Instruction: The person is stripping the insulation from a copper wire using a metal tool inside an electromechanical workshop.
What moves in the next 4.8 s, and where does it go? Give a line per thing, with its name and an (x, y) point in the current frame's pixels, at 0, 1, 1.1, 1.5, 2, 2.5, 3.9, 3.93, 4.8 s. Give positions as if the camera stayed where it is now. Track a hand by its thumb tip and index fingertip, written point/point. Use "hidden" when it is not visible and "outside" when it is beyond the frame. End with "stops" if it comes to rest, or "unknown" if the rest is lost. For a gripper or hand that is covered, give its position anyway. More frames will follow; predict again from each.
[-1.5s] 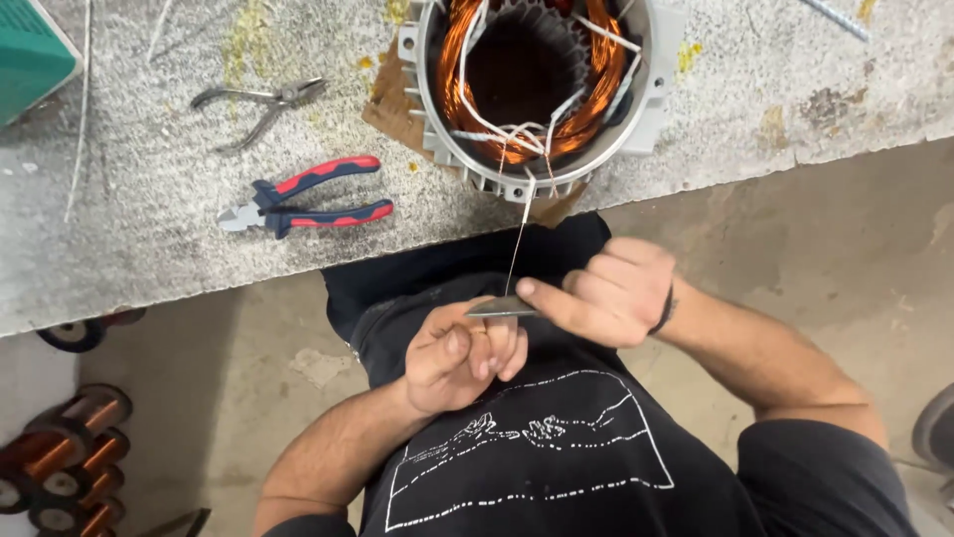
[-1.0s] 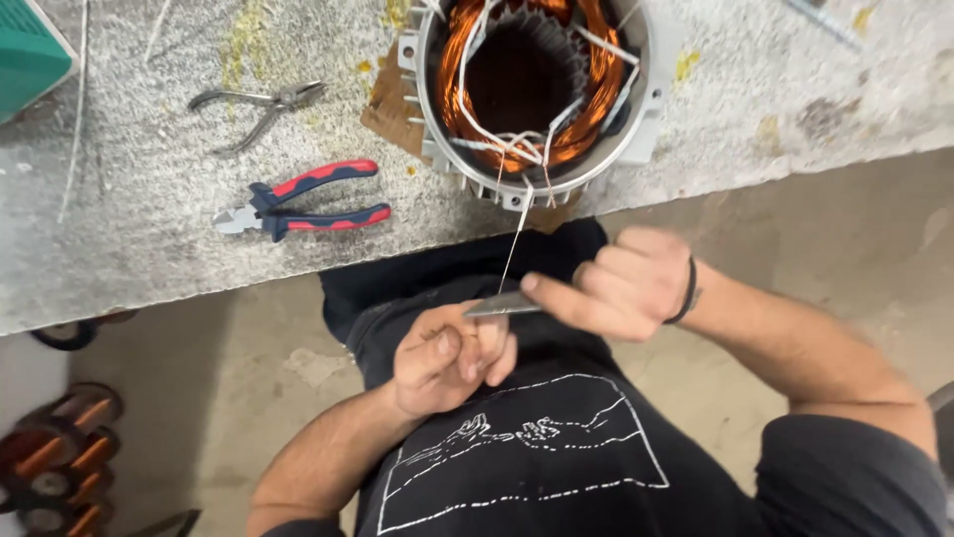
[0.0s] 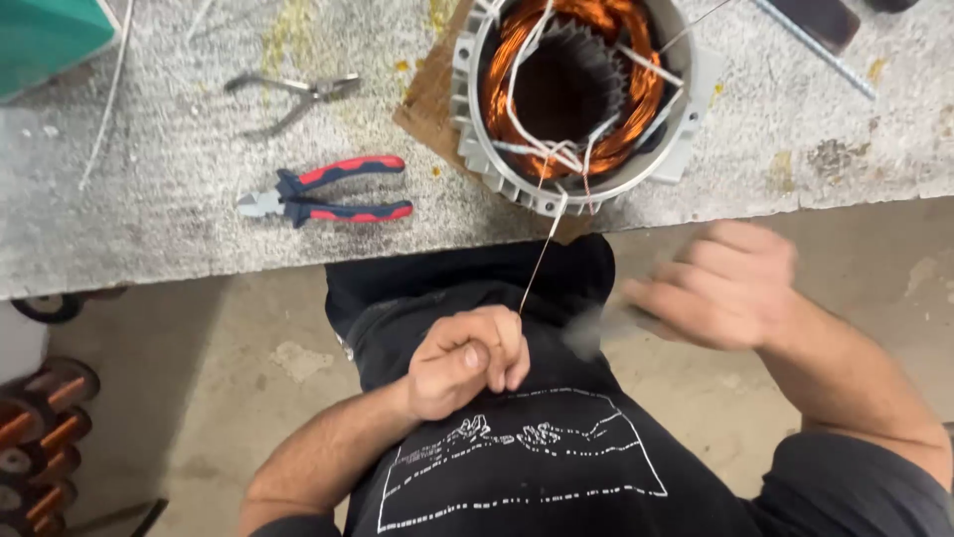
metal scraping knife: (599, 328) (558, 270) (575, 241) (583, 253) (577, 266) (562, 250) (546, 268) (550, 265) (553, 254)
thin copper wire: (531, 279) (540, 278) (545, 274) (564, 275) (561, 274) (535, 275) (542, 273) (539, 273) (557, 266)
left hand: (473, 347)/(491, 377) (559, 366)/(545, 367) (555, 369)/(549, 371) (540, 359)/(546, 369) (523, 348)/(527, 367) (468, 328)/(480, 360) (494, 361)/(499, 373) (505, 366)/(504, 373) (562, 345)/(541, 341)
right hand: (616, 269)/(624, 269) (599, 281)/(595, 262) (606, 257)/(611, 246) (628, 268)/(612, 252) (623, 280)/(613, 270) (590, 270)/(577, 249) (565, 264)/(561, 250) (579, 255)/(580, 241) (606, 283)/(586, 260)

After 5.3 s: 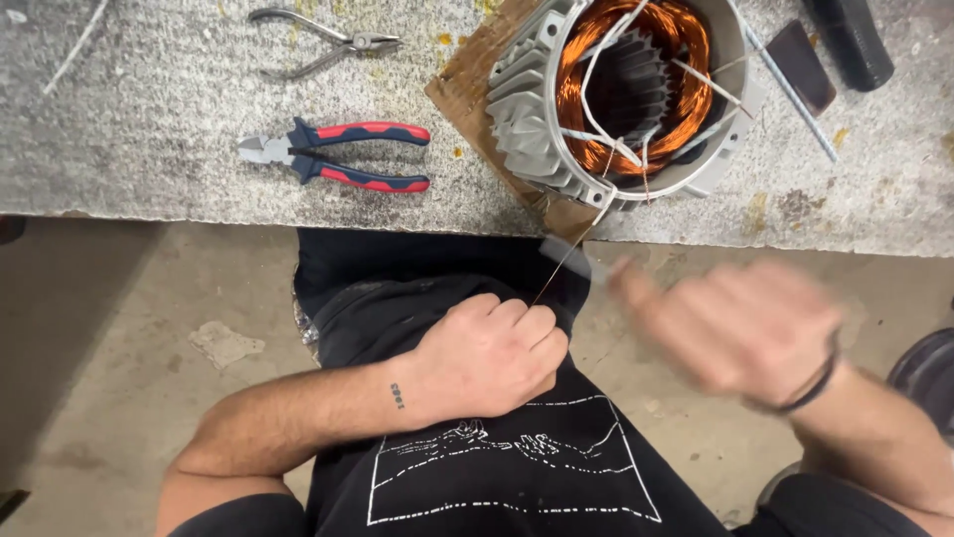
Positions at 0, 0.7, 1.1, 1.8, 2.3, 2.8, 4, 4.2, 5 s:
metal scraping knife: (574, 261) (563, 240) (542, 283) (605, 303) (592, 240) (568, 258) (653, 280) (576, 296) (659, 256)
thin copper wire: (553, 276) (535, 273) (541, 275) (543, 286) (552, 284) (552, 296) (550, 290) stops
left hand: (550, 366)/(534, 352) (477, 328)/(472, 361) (481, 327)/(471, 358) (474, 332)/(463, 362) (489, 329)/(476, 358) (482, 331)/(471, 361) (538, 382)/(507, 386) (549, 373)/(522, 378) (529, 382)/(508, 380)
right hand: (619, 305)/(616, 284) (576, 248)/(596, 236) (584, 274)/(579, 265) (610, 347)/(610, 281) (619, 260)/(612, 237) (599, 273)/(591, 252) (643, 294)/(644, 259) (596, 298)/(602, 292) (672, 273)/(663, 261)

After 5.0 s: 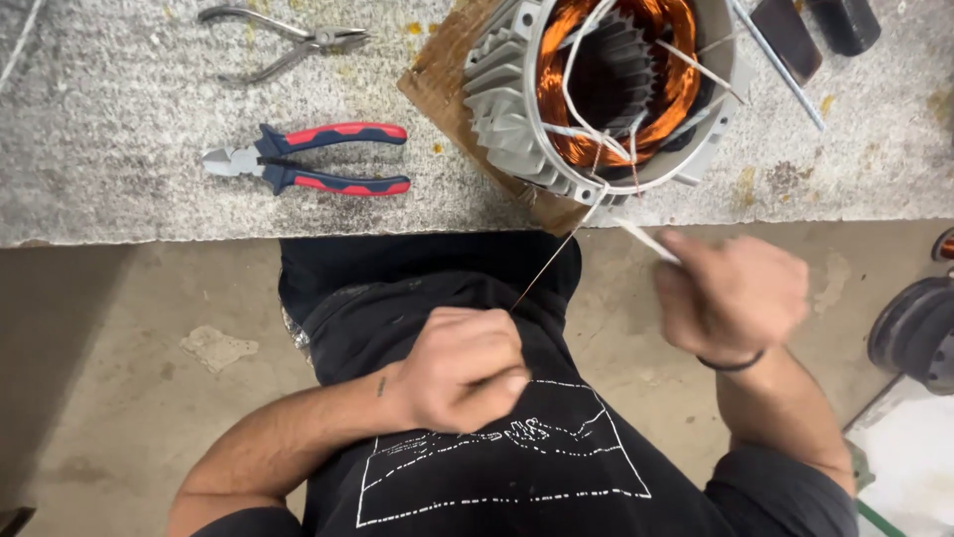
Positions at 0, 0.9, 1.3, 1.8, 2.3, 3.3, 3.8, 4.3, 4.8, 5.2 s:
metal scraping knife: (650, 243) (538, 277) (544, 279) (592, 235) (585, 231) (591, 231) (528, 308) (577, 274) (507, 332) (560, 301)
thin copper wire: (540, 276) (530, 269) (560, 274) (573, 255) (571, 257) (576, 256) (530, 307) (504, 306) (491, 309) (484, 306)
left hand: (522, 376)/(500, 374) (510, 294)/(474, 304) (508, 324)/(487, 335) (556, 282)/(529, 336) (547, 274)/(531, 330) (530, 287)/(521, 328) (522, 340)/(481, 354) (507, 340)/(476, 349) (496, 349)/(469, 355) (479, 356)/(438, 390)
right hand: (664, 260)/(654, 248) (575, 301)/(565, 274) (627, 315)/(577, 285) (669, 301)/(616, 255) (683, 293)/(608, 244) (669, 294)/(613, 242) (554, 331)/(540, 334) (598, 308)/(559, 289) (532, 360)/(504, 357) (569, 329)/(563, 307)

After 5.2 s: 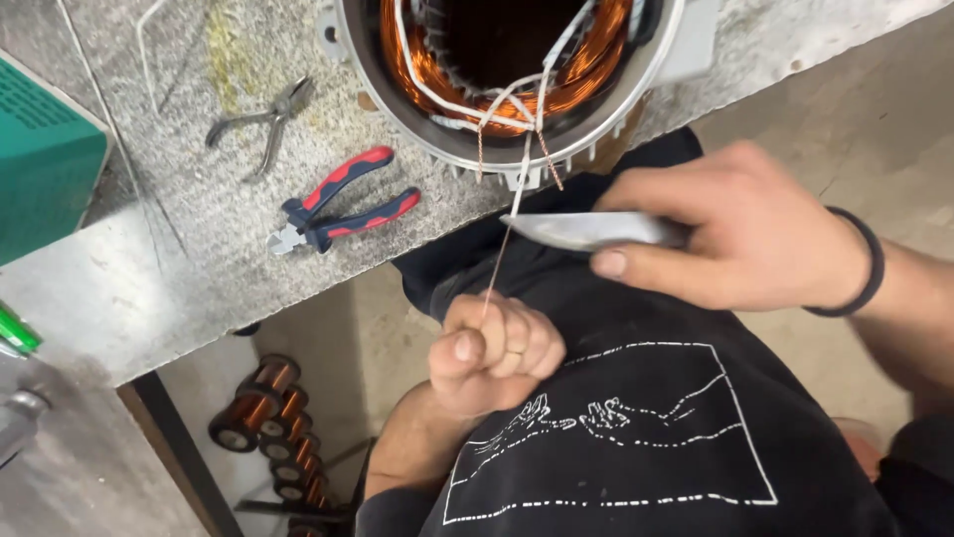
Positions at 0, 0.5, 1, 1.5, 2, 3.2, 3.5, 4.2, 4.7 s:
metal scraping knife: (593, 230) (504, 282) (526, 283) (566, 252) (684, 283) (545, 261) (556, 253) (603, 232) (526, 268)
thin copper wire: (495, 273) (489, 261) (513, 256) (527, 262) (518, 285) (522, 279) (520, 270) stops
left hand: (473, 342)/(482, 366) (470, 330)/(479, 355) (514, 325)/(494, 345) (505, 299)/(476, 357) (535, 354)/(478, 371) (561, 397)/(502, 344) (537, 295)/(488, 342) (520, 308)/(477, 348) (510, 308)/(475, 350)
right hand: (606, 265)/(609, 231) (551, 282)/(546, 260) (619, 285)/(576, 259) (690, 289)/(606, 234) (656, 295)/(668, 243) (584, 297)/(544, 244) (589, 280)/(540, 228) (641, 266)/(610, 209) (620, 288)/(583, 249)

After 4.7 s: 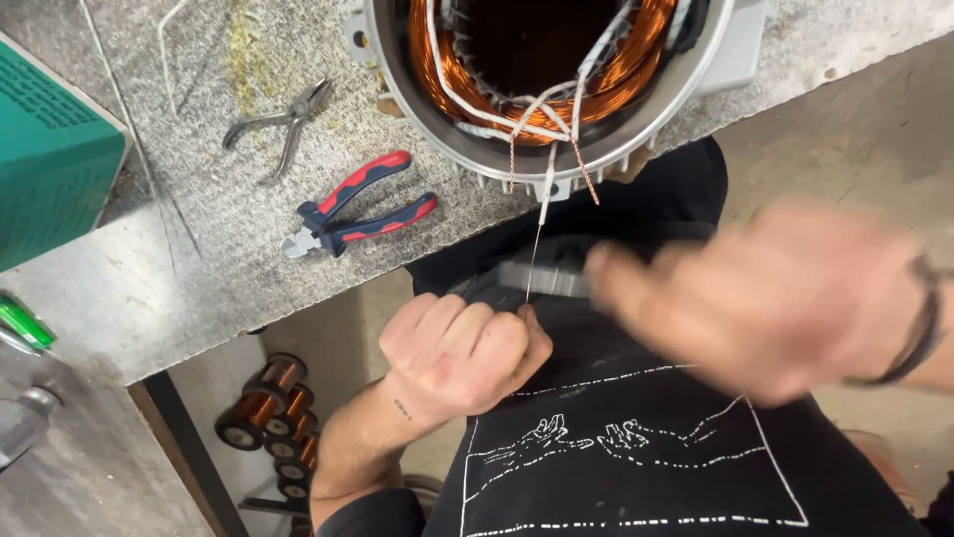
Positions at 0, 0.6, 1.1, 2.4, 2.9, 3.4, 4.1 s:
metal scraping knife: (552, 280) (591, 239) (588, 272) outside stops
red and blue cutting pliers: (356, 210) (356, 210) (356, 210) (342, 218) (516, 316) (620, 246) (607, 270)
thin copper wire: (532, 268) (551, 251) (558, 260) (508, 376) (508, 376) (508, 376) (478, 366)
left hand: (525, 309)/(489, 352) (521, 276)/(512, 349) (525, 277)/(511, 359) (375, 241)/(307, 191) (527, 324)/(504, 290) (507, 325)/(535, 335) (530, 329)/(535, 336)
right hand: (645, 293)/(607, 252) (698, 257)/(649, 202) (696, 258)/(652, 202) outside (545, 334)/(500, 255) (639, 277)/(597, 223) (639, 290)/(585, 255)

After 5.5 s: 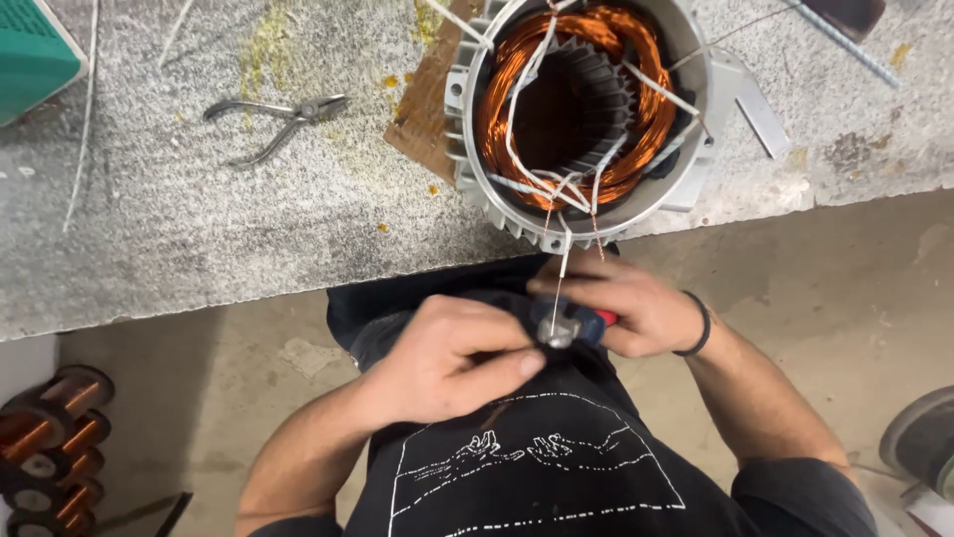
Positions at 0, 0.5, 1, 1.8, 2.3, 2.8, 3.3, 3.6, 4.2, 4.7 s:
red and blue cutting pliers: (571, 325) (531, 286) (505, 309) outside (792, 94) stops
motor stator with copper windings: (575, 112) (575, 112) (575, 112) (584, 93) (599, 88) (592, 99) (517, 144) (539, 147) (535, 126) (526, 112)
brown cardboard piece: (422, 127) (422, 127) (422, 127) (422, 127) (422, 127) (439, 94) (387, 194) (394, 205) (342, 323) (342, 323)
right hand: (579, 322)/(542, 289) (565, 282)/(547, 260) (540, 284)/(527, 265) (805, 117)/outside outside (798, 106)/outside (520, 317)/(615, 225) (668, 219)/(649, 140) (539, 293)/(607, 210) (542, 269)/(601, 198)

